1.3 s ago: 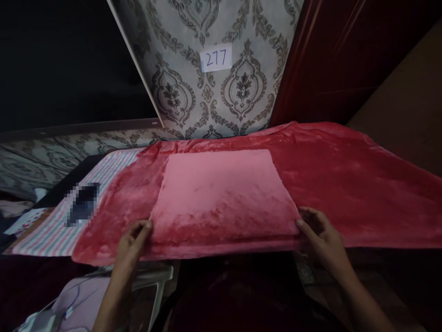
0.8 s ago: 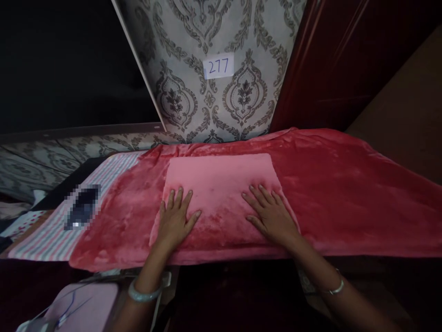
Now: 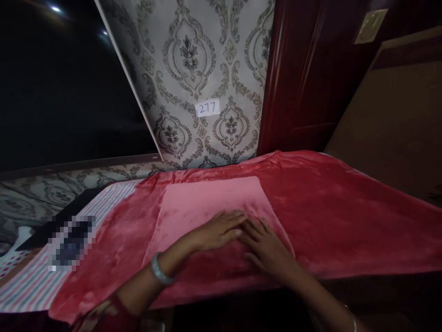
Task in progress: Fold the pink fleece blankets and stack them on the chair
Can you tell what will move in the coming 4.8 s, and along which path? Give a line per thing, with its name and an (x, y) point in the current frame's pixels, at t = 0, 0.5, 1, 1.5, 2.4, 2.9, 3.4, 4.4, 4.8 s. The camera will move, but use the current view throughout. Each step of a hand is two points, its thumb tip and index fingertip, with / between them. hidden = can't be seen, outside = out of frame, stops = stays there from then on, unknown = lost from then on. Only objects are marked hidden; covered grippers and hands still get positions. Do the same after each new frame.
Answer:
left hand: (241, 234)/(249, 219) (248, 196)/(251, 185) (247, 190)/(248, 181) (240, 208)/(248, 203) (220, 191)/(223, 184) (203, 207)/(207, 197) (188, 191)/(192, 188) (256, 256)/(269, 239) (255, 255)/(269, 240)
right hand: (246, 251)/(231, 233) (244, 253)/(232, 233) (245, 251)/(232, 233) (221, 253)/(208, 243) (219, 259)/(204, 243) (187, 268)/(177, 249) (189, 268)/(177, 247) (231, 205)/(223, 194) (232, 188)/(227, 183)

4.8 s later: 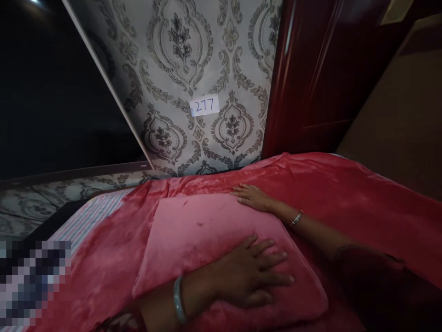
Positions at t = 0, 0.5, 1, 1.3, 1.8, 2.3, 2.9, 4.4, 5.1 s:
left hand: (275, 306)/(292, 281) (277, 308)/(291, 282) outside/(312, 300) outside/(315, 305) outside/(314, 308) outside/(297, 313) outside/(270, 298) (243, 323)/(237, 281) (207, 320)/(208, 285)
right hand: (237, 200)/(230, 193) (239, 191)/(233, 185) (248, 242)/(233, 227) (239, 220)/(229, 206) (240, 195)/(234, 191) (239, 239)/(224, 224) (222, 212)/(214, 200) (198, 215)/(193, 204) (176, 251)/(164, 237)

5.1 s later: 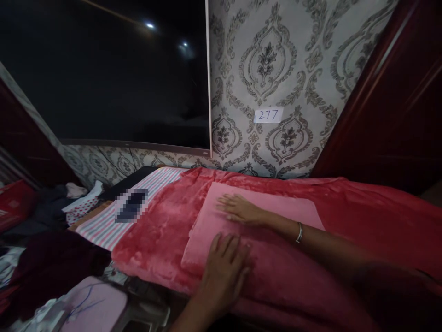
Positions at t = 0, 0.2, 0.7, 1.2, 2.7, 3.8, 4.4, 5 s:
left hand: (245, 268)/(250, 246) (234, 261)/(237, 240) (236, 266)/(238, 242) (236, 266)/(238, 242) (216, 266)/(224, 245) (280, 292)/(296, 266) outside/(349, 288) outside/(350, 291)
right hand: (224, 217)/(214, 205) (215, 225)/(204, 212) (215, 195)/(213, 190) (215, 190)/(212, 183) (236, 213)/(228, 201) (254, 198)/(248, 188) (282, 225)/(271, 210) (284, 195)/(278, 192)

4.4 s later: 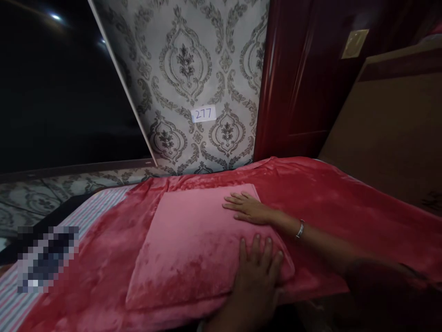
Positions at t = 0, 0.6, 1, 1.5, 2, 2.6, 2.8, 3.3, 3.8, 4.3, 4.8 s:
light pink fleece blanket: (211, 236) (211, 236) (211, 236) (216, 236) (214, 234) (202, 229) stops
left hand: (285, 291)/(281, 251) (285, 293)/(282, 254) (181, 222)/(181, 207) (169, 204)/(167, 203) (165, 189)/(164, 189) (130, 271)/(137, 256) (126, 266)/(134, 256) (148, 274)/(153, 262) (231, 284)/(230, 252) (232, 280)/(235, 253) (231, 274)/(234, 246)
right hand: (232, 216)/(223, 206) (234, 187)/(230, 185) (255, 190)/(250, 188) unknown

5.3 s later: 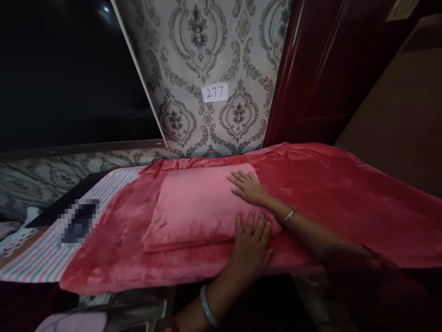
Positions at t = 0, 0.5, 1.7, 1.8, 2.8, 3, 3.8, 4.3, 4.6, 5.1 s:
left hand: (274, 250)/(269, 223) (259, 253)/(261, 230) (217, 254)/(220, 233) (213, 254)/(216, 233) (193, 248)/(187, 231) (192, 247)/(187, 231) (200, 242)/(201, 222) (246, 245)/(244, 222) (245, 245)/(246, 222) (206, 231)/(206, 213)
right hand: (231, 189)/(227, 178) (233, 188)/(228, 177) (208, 179)/(206, 172) (207, 179)/(205, 172) (189, 180)/(188, 176) (188, 178)/(188, 173) (228, 182)/(227, 172) (239, 189)/(236, 178) (253, 185)/(251, 176) (240, 233)/(234, 207)

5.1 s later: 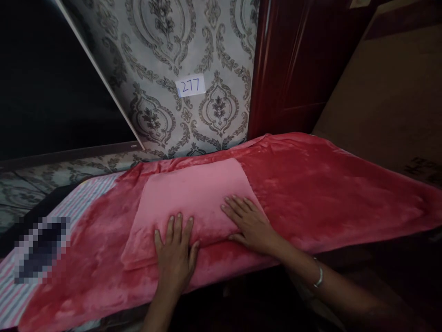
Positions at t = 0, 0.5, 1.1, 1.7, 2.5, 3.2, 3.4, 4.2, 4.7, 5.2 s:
left hand: (193, 238)/(192, 218) (187, 243)/(188, 224) (143, 259)/(151, 238) (153, 260)/(150, 237) (136, 266)/(143, 240) (154, 262)/(152, 237) (187, 249)/(183, 225) (191, 251)/(189, 228) (229, 249)/(231, 226) (225, 255)/(224, 231)
right hand: (229, 234)/(220, 207) (263, 224)/(243, 200) (272, 221)/(249, 203) (182, 256)/(165, 230) (268, 220)/(246, 203) (238, 215)/(223, 198) (190, 231)/(172, 219) (239, 190)/(236, 177) (212, 181)/(209, 172) (223, 172)/(223, 164)

